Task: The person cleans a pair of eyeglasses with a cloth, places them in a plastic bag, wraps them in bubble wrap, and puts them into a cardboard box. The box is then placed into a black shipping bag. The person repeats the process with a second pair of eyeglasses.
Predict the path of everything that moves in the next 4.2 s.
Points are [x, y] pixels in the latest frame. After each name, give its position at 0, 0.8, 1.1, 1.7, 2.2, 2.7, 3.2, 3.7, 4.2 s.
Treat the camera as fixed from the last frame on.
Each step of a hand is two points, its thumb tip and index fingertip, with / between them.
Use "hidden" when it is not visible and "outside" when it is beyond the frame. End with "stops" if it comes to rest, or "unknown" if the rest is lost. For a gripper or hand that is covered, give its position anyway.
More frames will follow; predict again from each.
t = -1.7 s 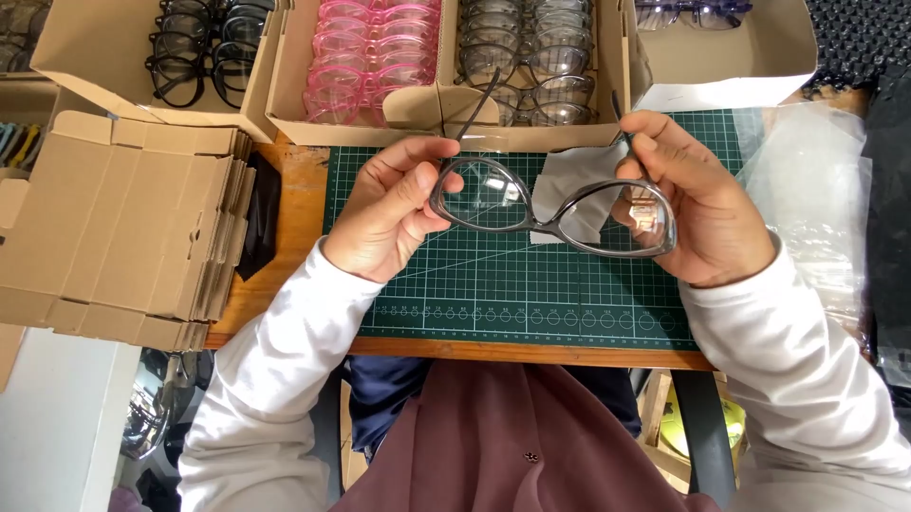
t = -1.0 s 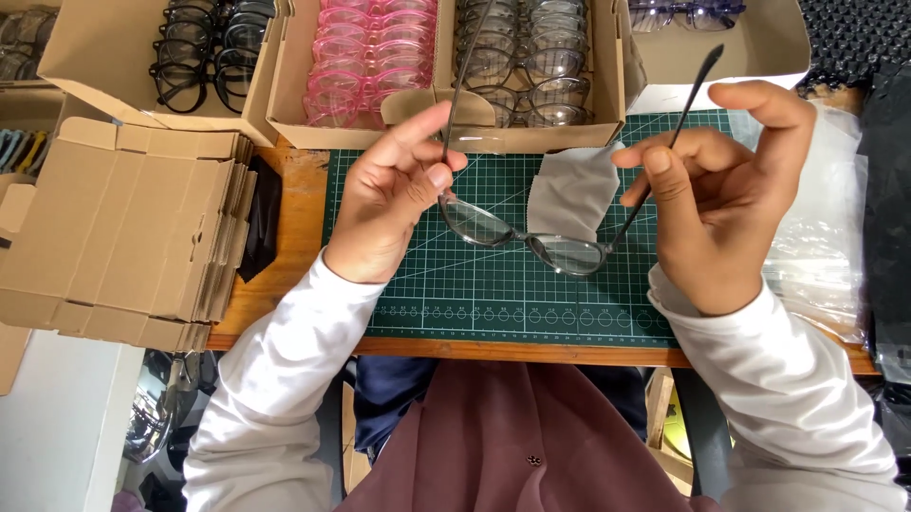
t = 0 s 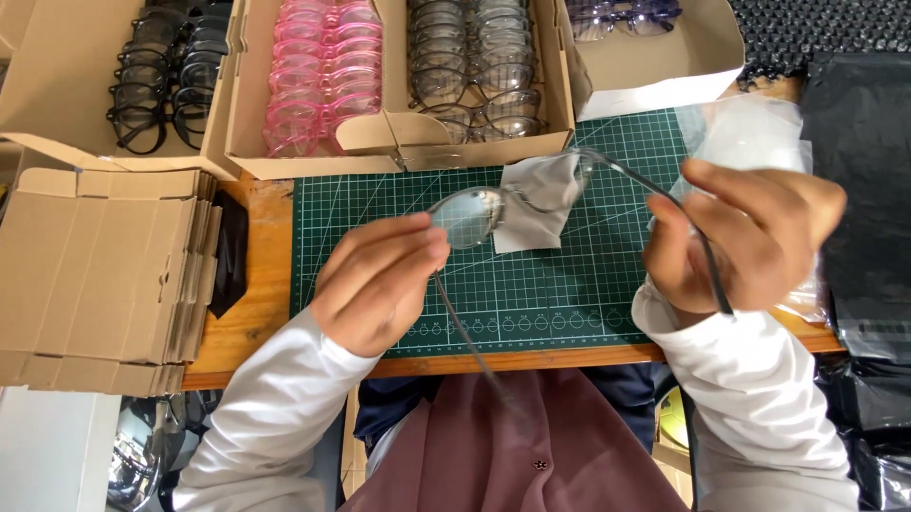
gray-framed eyeglasses: [515, 199] [533, 159] [530, 187] [513, 228] [527, 237] [586, 226] [821, 209] [813, 233] [726, 273]
clear plastic zip bag: hidden hidden hidden hidden hidden hidden [725, 194] [688, 171] [696, 173]
left hand: [443, 254]/[442, 247] [433, 233]/[443, 227] [447, 235]/[447, 228] [481, 285]/[487, 275] [503, 262]/[510, 253] [583, 231]/[592, 212] [657, 233]/[720, 221] [721, 235]/[751, 228] [696, 95]/[698, 120]
right hand: [656, 199]/[686, 200] [666, 248]/[686, 227] [605, 263]/[623, 242] [524, 277]/[545, 267] [525, 280]/[540, 257] [584, 275]/[601, 257] [807, 235]/[836, 237] [802, 259]/[829, 264] [722, 314]/[764, 309]

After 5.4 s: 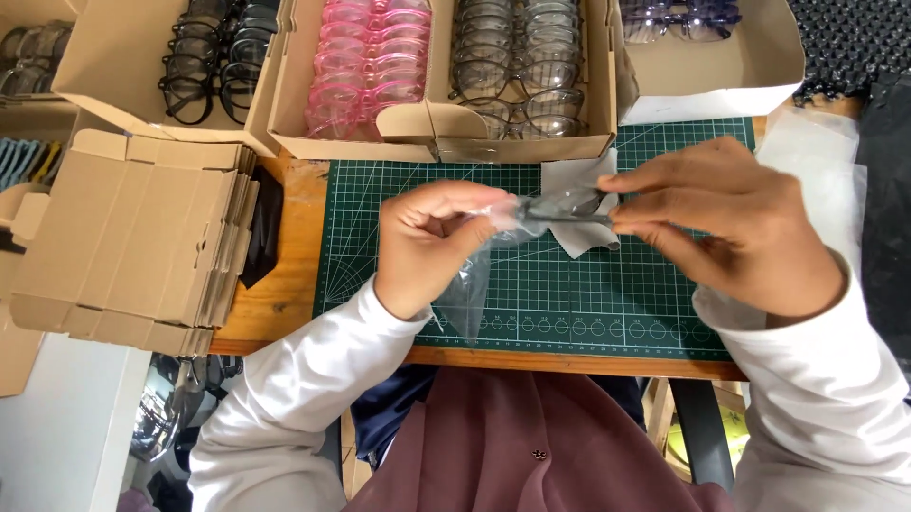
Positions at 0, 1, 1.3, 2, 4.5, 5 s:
gray-framed eyeglasses: [548, 210] [554, 248] [563, 239] [529, 304] [735, 280] [664, 287]
clear plastic zip bag: [470, 267] [518, 305] [520, 304] [522, 304] [740, 280] [676, 284]
black bubble wrap sheet: hidden hidden hidden hidden [845, 11] [564, 163]
left hand: [507, 220]/[505, 196] [545, 283]/[552, 214] [547, 267]/[557, 202] [535, 250]/[531, 202] outside [499, 278]/[480, 208]
right hand: [624, 231]/[619, 217] [591, 216]/[621, 191] [597, 205]/[646, 165] [557, 265]/[579, 226] [837, 229]/[879, 219] [767, 225]/[751, 243]

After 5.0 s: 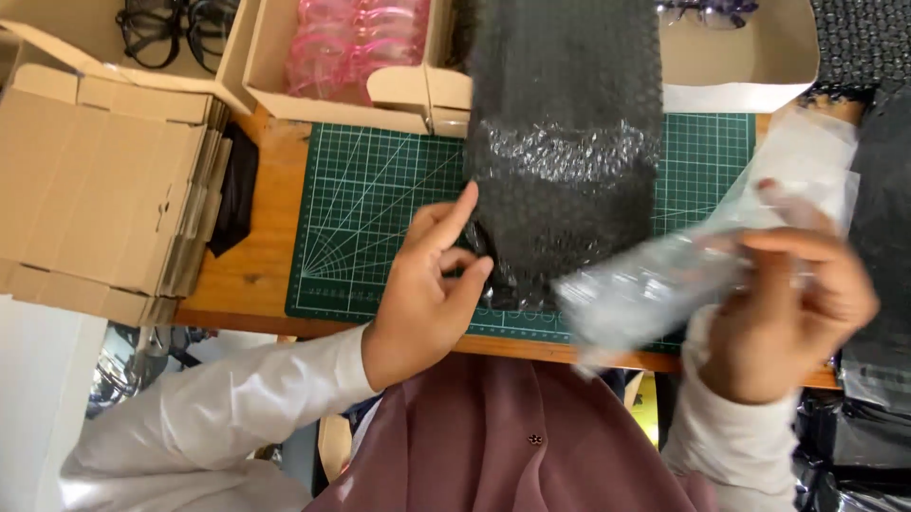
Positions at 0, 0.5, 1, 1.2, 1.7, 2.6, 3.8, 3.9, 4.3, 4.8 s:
gray-framed eyeglasses: [655, 282] [588, 295] [540, 298] [539, 299] [539, 302] hidden hidden hidden hidden hidden
clear plastic zip bag: [666, 279] [607, 292] [543, 296] [542, 296] [539, 301] hidden hidden hidden hidden hidden
black bubble wrap sheet: [564, 142] [568, 183] [562, 190] [563, 189] [565, 193] [542, 204] [528, 241] [527, 237] [533, 243] [529, 244]
left hand: [487, 261]/[472, 185] [456, 304]/[471, 271] [475, 346]/[487, 303] [478, 349]/[482, 305] [487, 325]/[477, 309] [481, 291]/[476, 274] [477, 362]/[485, 310] [475, 347]/[477, 291] [482, 276]/[444, 214] [489, 359]/[483, 275]
right hand: [767, 226]/[749, 243] [665, 267]/[672, 259] [599, 286]/[604, 269] [592, 305]/[598, 293] [558, 366]/[579, 316] [589, 292]/[567, 265] [592, 371]/[577, 321] [596, 355]/[591, 306] [597, 296]/[611, 273] [595, 299]/[576, 295]

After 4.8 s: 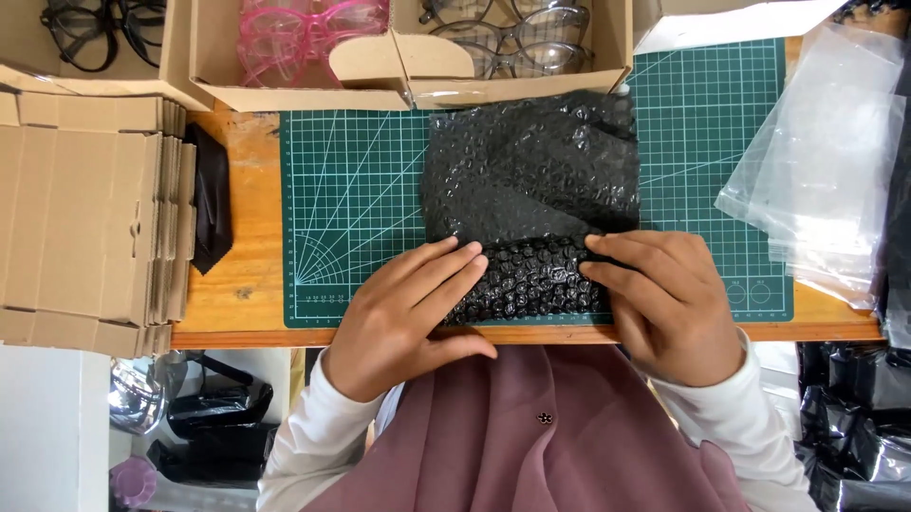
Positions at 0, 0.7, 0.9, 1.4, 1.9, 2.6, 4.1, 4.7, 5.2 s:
black bubble wrap sheet: [531, 220] [526, 265] [524, 263] [520, 251] [496, 282] [467, 266] [341, 270] [337, 251] [334, 236]
small folding cardboard box: [74, 220] [74, 220] [74, 220] [74, 220] [74, 220] [74, 220] [98, 222] [171, 222] [501, 243]
left hand: [501, 349]/[484, 263] [474, 301]/[451, 256] [456, 280]/[430, 246] [474, 315]/[486, 285] [450, 316]/[432, 262] [496, 315]/[482, 266] [328, 306]/[298, 260] [317, 296]/[298, 268] [415, 372]/[315, 273]
right hand: [609, 276]/[588, 273] [590, 280]/[620, 244] [580, 257]/[617, 230] [540, 315]/[559, 277] [522, 321]/[516, 269] [495, 246]/[514, 227] [146, 245]/[165, 241] [240, 327]/[211, 298] [525, 370]/[506, 344]

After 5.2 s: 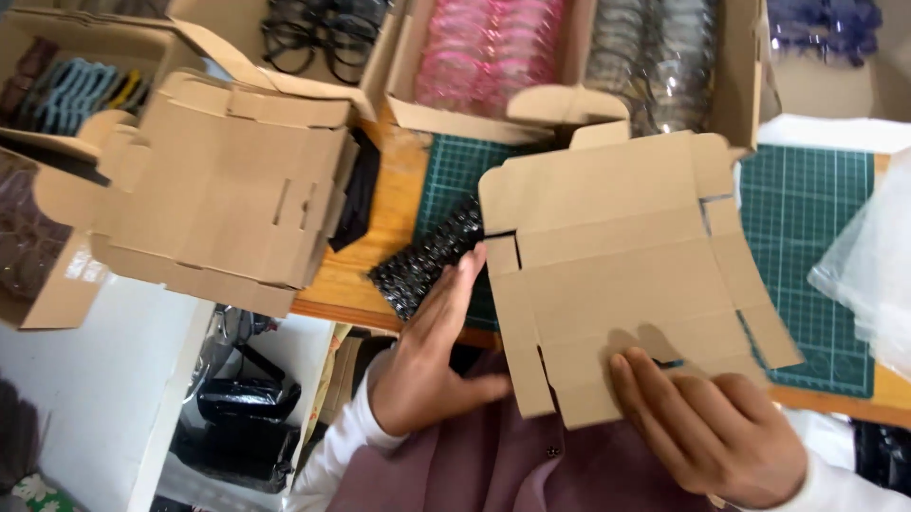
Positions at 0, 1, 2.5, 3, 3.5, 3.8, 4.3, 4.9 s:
black bubble wrap sheet: [431, 256] [431, 256] [431, 256] [431, 256] [431, 256] [431, 256] [431, 256] [398, 271]
small folding cardboard box: [615, 273] [616, 288] [629, 276] [634, 253] [627, 252] [635, 252] [657, 238] [637, 281]
left hand: [514, 375]/[464, 263] [522, 355]/[509, 257] [580, 415]/[586, 284] [586, 310]/[555, 243] [575, 324]/[570, 310] [596, 324]/[610, 314] [593, 313]/[616, 329] [588, 330]/[610, 326]
right hand: [628, 389]/[617, 360] [728, 401]/[741, 293] [695, 340]/[719, 337] [684, 352]/[723, 317] [690, 341]/[690, 328] [681, 343]/[691, 345] [558, 279]/[516, 236] [452, 220]/[426, 217]

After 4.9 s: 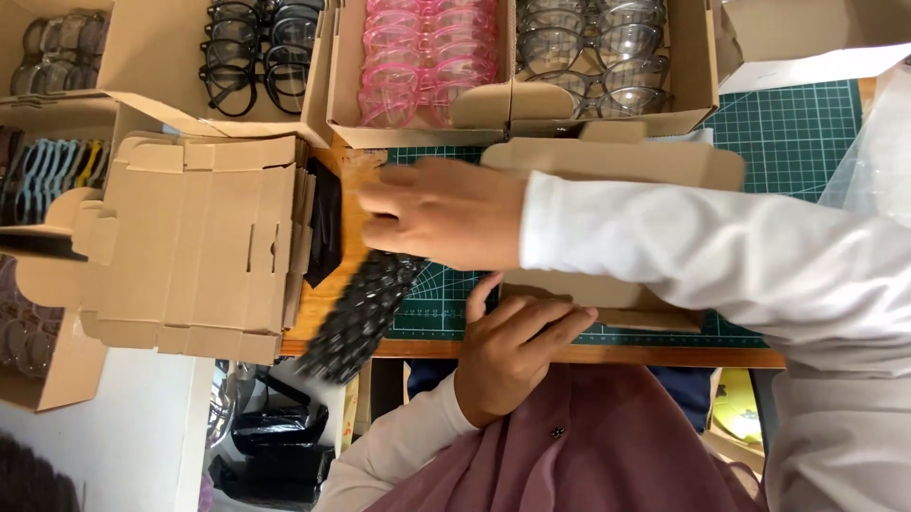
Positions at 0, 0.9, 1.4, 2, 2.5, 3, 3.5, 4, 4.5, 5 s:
black bubble wrap sheet: [373, 292] [566, 267] [584, 272] [609, 270] [605, 277] [610, 285] [615, 308] [619, 292] [604, 277] [591, 268]
small folding cardboard box: [612, 263] [593, 230] [595, 229] [600, 233] [599, 235] [605, 241] [620, 262] [618, 272] [601, 277] [595, 268]
left hand: [569, 321]/[591, 313] [581, 304]/[590, 299] [577, 311]/[574, 280] [583, 327]/[553, 260] [574, 324]/[556, 271] [561, 318]/[546, 279] [562, 327]/[548, 300] [572, 326]/[545, 280] [574, 319]/[538, 269] [553, 306]/[524, 260]
right hand: [416, 231]/[390, 234] [590, 269]/[550, 237] [588, 271]/[584, 248] [694, 228]/[683, 215] [683, 267]/[697, 235] [705, 275]/[734, 172] [719, 260]/[713, 220] [719, 259]/[709, 222] [697, 258]/[707, 222] [707, 268]/[719, 219]

